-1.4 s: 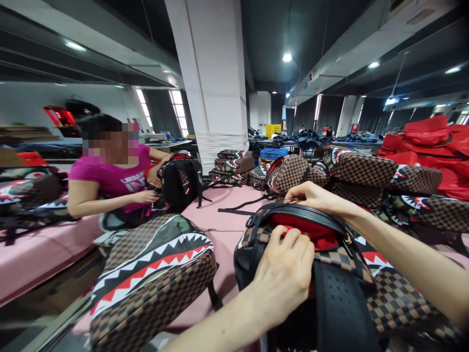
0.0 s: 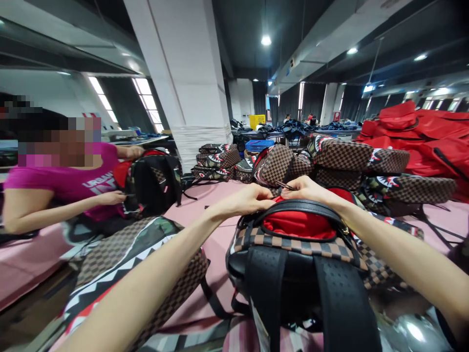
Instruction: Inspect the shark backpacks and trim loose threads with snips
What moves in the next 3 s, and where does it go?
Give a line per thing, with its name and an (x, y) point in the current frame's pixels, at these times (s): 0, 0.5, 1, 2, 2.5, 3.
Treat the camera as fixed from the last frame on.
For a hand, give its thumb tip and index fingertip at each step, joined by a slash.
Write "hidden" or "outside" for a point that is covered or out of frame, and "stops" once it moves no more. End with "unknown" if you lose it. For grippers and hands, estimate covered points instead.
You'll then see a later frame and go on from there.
checkered shark backpack with black back: (295, 269) (287, 265) (285, 261) (274, 242) (277, 249) (273, 245)
small thread snips: (287, 187) (310, 184) (307, 187) (320, 218) (327, 216) (328, 222)
left hand: (278, 204)/(270, 210) (269, 191)/(264, 204) (313, 238)/(304, 255) (298, 196)/(292, 212) (261, 233)/(272, 238) (276, 254)/(276, 260)
right hand: (281, 197)/(282, 202) (306, 194)/(314, 203) (300, 197)/(316, 203) (304, 221)/(300, 223) (310, 223)/(305, 218) (304, 225)/(311, 227)

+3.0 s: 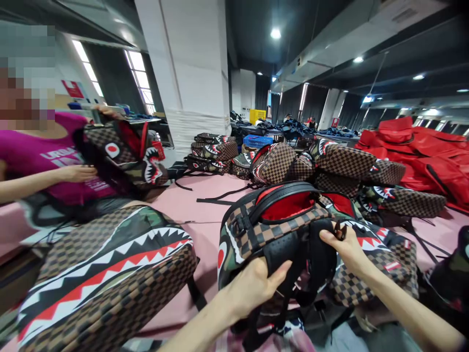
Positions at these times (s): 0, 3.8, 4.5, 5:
checkered shark backpack with black back: (278, 252) (289, 263) (289, 300) outside
small thread snips: (339, 232) (349, 243) (352, 260) (423, 322)
left hand: (284, 265)/(280, 268) (246, 266)/(239, 267) (275, 313)/(274, 287) outside/(298, 350)
right hand: (314, 233)/(319, 235) (333, 231)/(322, 224) (325, 271)/(316, 262) (382, 336)/(352, 305)

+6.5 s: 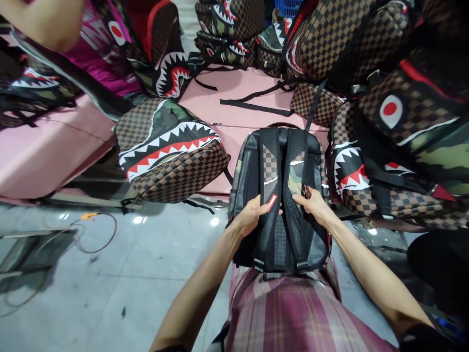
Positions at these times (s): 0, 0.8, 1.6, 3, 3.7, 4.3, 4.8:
checkered shark backpack with black back: (280, 198) (277, 201) (276, 200) (278, 197) (281, 195) (283, 173) (285, 168)
small thread snips: (306, 191) (310, 216) (309, 226) (309, 222) (349, 142) (344, 139) (343, 138)
left hand: (276, 209)/(276, 201) (267, 252)/(272, 216) (264, 267)/(269, 224) (268, 258)/(273, 223) (256, 156)/(247, 137) (283, 111)/(282, 96) (301, 96)/(306, 110)
right hand: (291, 198)/(298, 198) (297, 228)/(306, 221) (296, 238)/(303, 232) (297, 230)/(301, 227) (333, 141)/(334, 134) (330, 141)/(328, 134) (331, 141)/(330, 134)

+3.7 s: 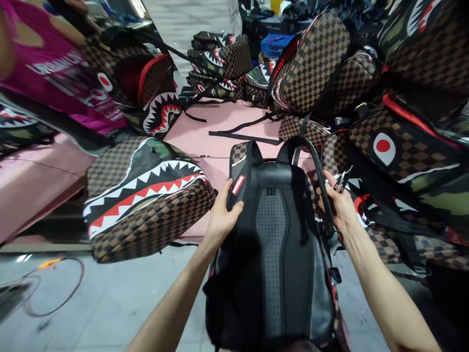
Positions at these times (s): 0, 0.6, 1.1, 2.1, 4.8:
checkered shark backpack with black back: (271, 249) (273, 218) (275, 211) (279, 216) (264, 219)
small thread snips: (341, 183) (334, 176) (334, 176) (334, 208) hidden
left hand: (242, 201)/(232, 179) (269, 148)/(268, 134) (287, 133)/(293, 143) (303, 150)/(289, 151) (207, 163)/(212, 154)
right hand: (323, 183)/(324, 171) (321, 178)/(318, 169) (321, 178)/(320, 170) (323, 206)/(315, 211) unknown

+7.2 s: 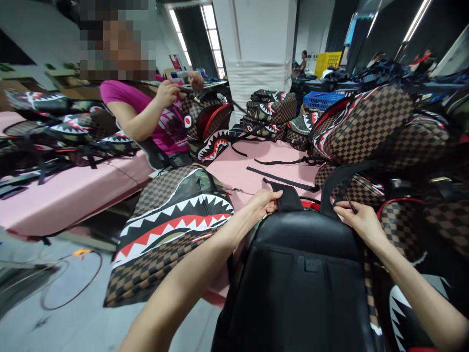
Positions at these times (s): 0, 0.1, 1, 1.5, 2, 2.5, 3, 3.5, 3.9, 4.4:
checkered shark backpack with black back: (304, 284) (309, 291) (309, 342) (304, 337) (307, 342) outside outside outside outside outside
small thread snips: (352, 206) (349, 215) (324, 282) (328, 270) (345, 300) outside outside hidden hidden hidden
left hand: (286, 191)/(275, 195) (288, 192)/(279, 197) (280, 221)/(280, 230) (321, 256)/(317, 241) (316, 253)/(311, 245) (290, 298)/(289, 304) (292, 334)/(287, 343) (278, 331)/(284, 339) (276, 332)/(283, 336) (273, 321)/(280, 322)
right hand: (333, 208)/(334, 209) (335, 219)/(329, 213) (335, 270)/(323, 259) (328, 269)/(327, 270) (346, 300)/(333, 302) outside/(320, 340) outside/(315, 345) (303, 319)/(302, 320) (299, 317)/(299, 321) (299, 308)/(295, 314)

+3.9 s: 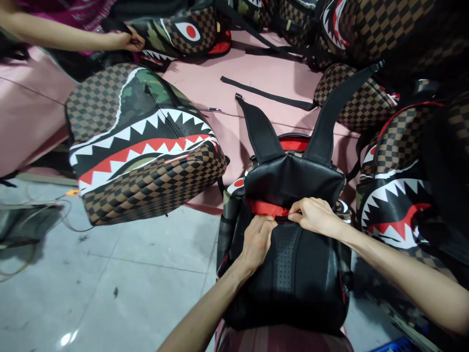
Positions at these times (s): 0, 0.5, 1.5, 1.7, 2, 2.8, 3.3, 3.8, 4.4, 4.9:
checkered shark backpack with black back: (286, 242) (285, 242) (291, 249) (290, 250) (291, 252) (293, 249) (294, 239) (297, 235) (291, 239) (292, 258)
small thread snips: hidden hidden hidden hidden hidden (323, 245) (308, 193) (321, 168) (360, 186) (401, 205)
left hand: (271, 226)/(277, 228) (269, 220)/(275, 220) (277, 208)/(281, 211) (278, 206)/(281, 212) (284, 227)/(284, 228) (284, 223)/(284, 225) (294, 171)/(287, 178) (297, 169)/(294, 175) (250, 169)/(248, 177) (241, 170)/(248, 180)
right hand: (292, 216)/(290, 218) (292, 211)/(288, 214) (297, 211)/(294, 212) (299, 207)/(296, 210) (303, 198)/(300, 200) (333, 232)/(318, 229) (315, 190)/(306, 179) (308, 165)/(305, 171) (348, 183)/(348, 187) (383, 204)/(373, 206)

